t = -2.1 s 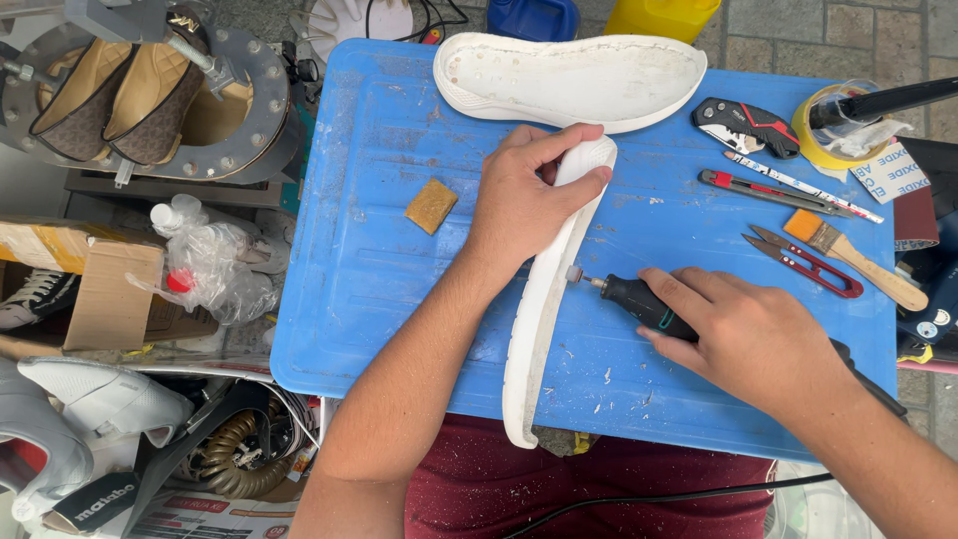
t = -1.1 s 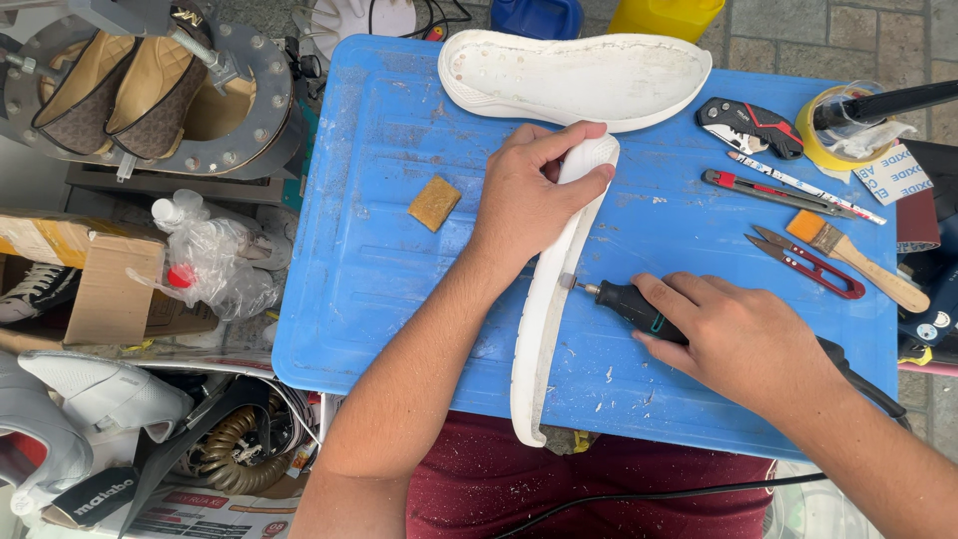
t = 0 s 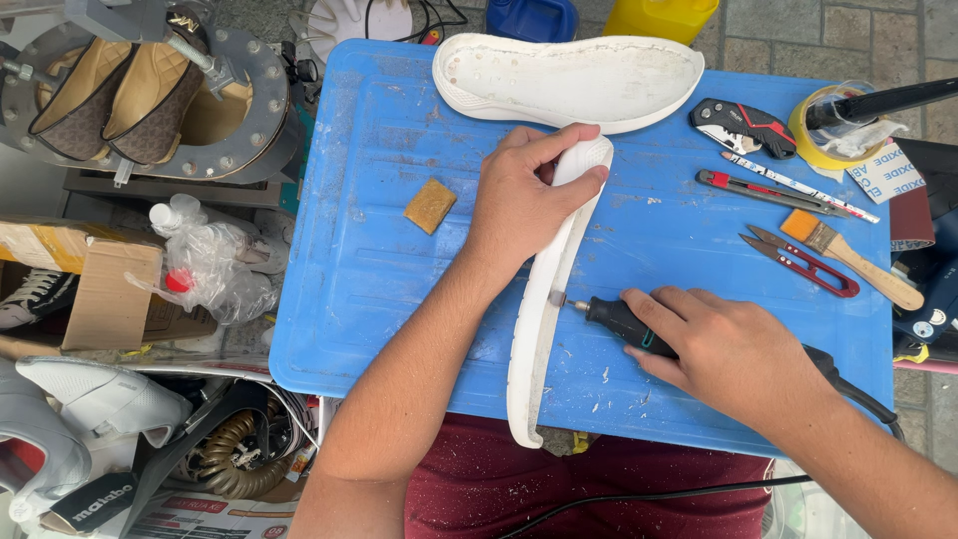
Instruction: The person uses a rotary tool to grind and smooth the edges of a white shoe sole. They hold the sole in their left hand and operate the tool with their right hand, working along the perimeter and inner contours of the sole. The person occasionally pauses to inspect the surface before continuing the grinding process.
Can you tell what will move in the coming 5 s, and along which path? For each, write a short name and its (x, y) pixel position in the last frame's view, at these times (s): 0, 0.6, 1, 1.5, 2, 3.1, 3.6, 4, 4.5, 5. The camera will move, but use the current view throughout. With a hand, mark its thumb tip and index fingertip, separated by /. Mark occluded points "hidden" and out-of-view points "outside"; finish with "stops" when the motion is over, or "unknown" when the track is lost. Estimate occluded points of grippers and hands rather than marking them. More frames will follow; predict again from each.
white shoe sole: (543, 287) (550, 259) (548, 282) (547, 192) (544, 181) (572, 182) stops
black and teal rotary tool: (648, 332) (701, 323) (745, 335) (722, 325) (701, 291) (674, 221) (672, 226) (673, 223) (665, 235) (675, 220)
left hand: (606, 178)/(598, 130) (589, 155)/(557, 100) (564, 234)/(560, 157) (546, 166)/(503, 83) (548, 160)/(510, 67) (594, 156)/(577, 92) (592, 155)/(590, 107) stops
right hand: (634, 362)/(626, 294) (661, 353)/(670, 281) (695, 361)/(724, 296) (675, 353)/(700, 286) (667, 320)/(684, 249) (655, 246)/(660, 182) (655, 253)/(658, 188) (659, 253)/(664, 188) (650, 264)/(650, 199) (660, 249)/(664, 186)

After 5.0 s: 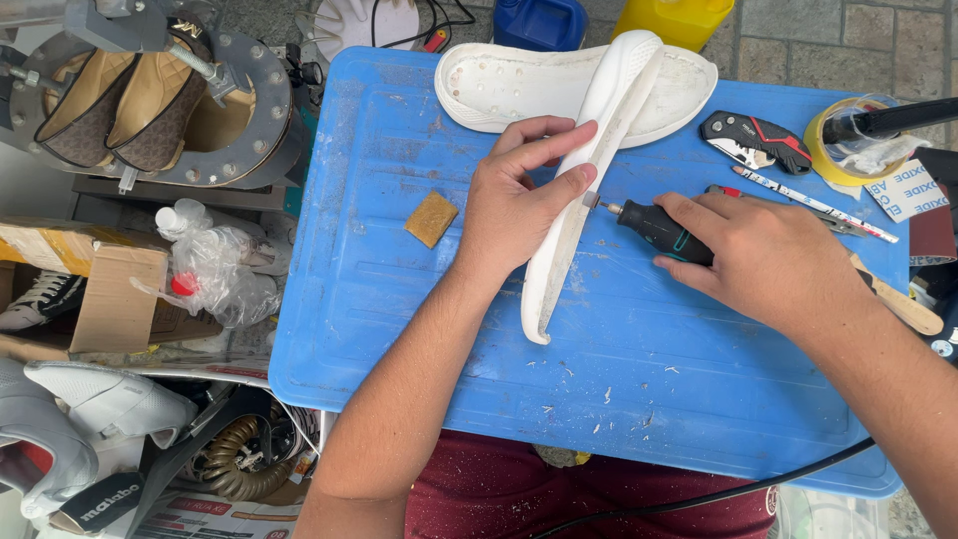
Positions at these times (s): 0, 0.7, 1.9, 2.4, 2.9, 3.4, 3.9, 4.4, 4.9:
black and teal rotary tool: (680, 240) (675, 239) (670, 249) (670, 250) (668, 255) (667, 260) (664, 265) (701, 276) (699, 330)
left hand: (592, 173)/(592, 129) (594, 173)/(594, 129) (594, 172)/(595, 126) (593, 171)/(594, 127) (593, 171)/(593, 128) (593, 173)/(593, 128) (594, 173)/(594, 129) (585, 170)/(568, 134) (571, 184)/(569, 145)
right hand: (664, 268)/(669, 204) (661, 269)/(665, 204) (658, 277)/(661, 211) (659, 281)/(660, 216) (655, 286)/(656, 217) (654, 289)/(656, 222) (651, 291)/(650, 227) (658, 308)/(664, 241) (684, 317)/(660, 251)

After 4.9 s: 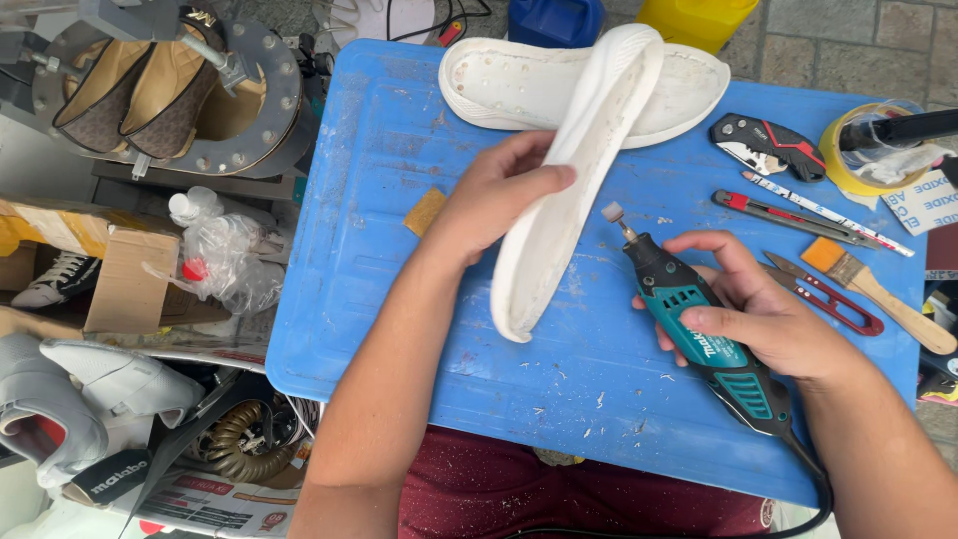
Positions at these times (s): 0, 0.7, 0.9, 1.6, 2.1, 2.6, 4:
white shoe sole: (576, 186) (642, 150) (625, 155) (586, 152) (583, 150) (580, 150) (611, 193)
black and teal rotary tool: (700, 332) (721, 330) (738, 303) (701, 242) (683, 225) (680, 223) (702, 306)
left hand: (572, 180)/(573, 140) (596, 201)/(622, 113) (610, 216)/(632, 112) (589, 182)/(609, 102) (592, 179)/(610, 99) (588, 179)/(605, 99) (610, 239)/(639, 165)
right hand: (685, 319)/(664, 250) (698, 313)/(673, 240) (696, 335)/(687, 256) (679, 267)/(670, 197) (666, 258)/(649, 187) (664, 255)/(645, 186) (673, 333)/(674, 259)

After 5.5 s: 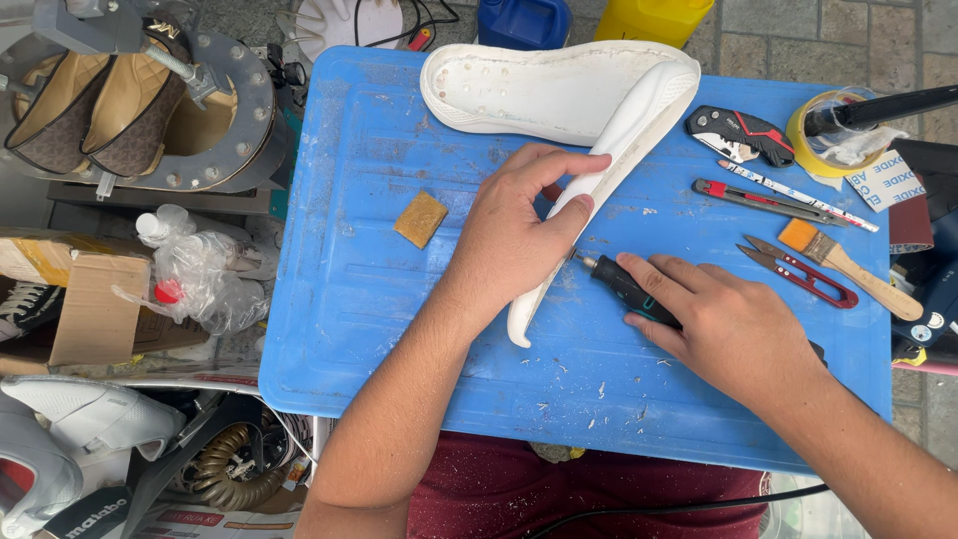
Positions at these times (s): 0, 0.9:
right hand: (630, 325)/(624, 262) (639, 308)/(638, 240)

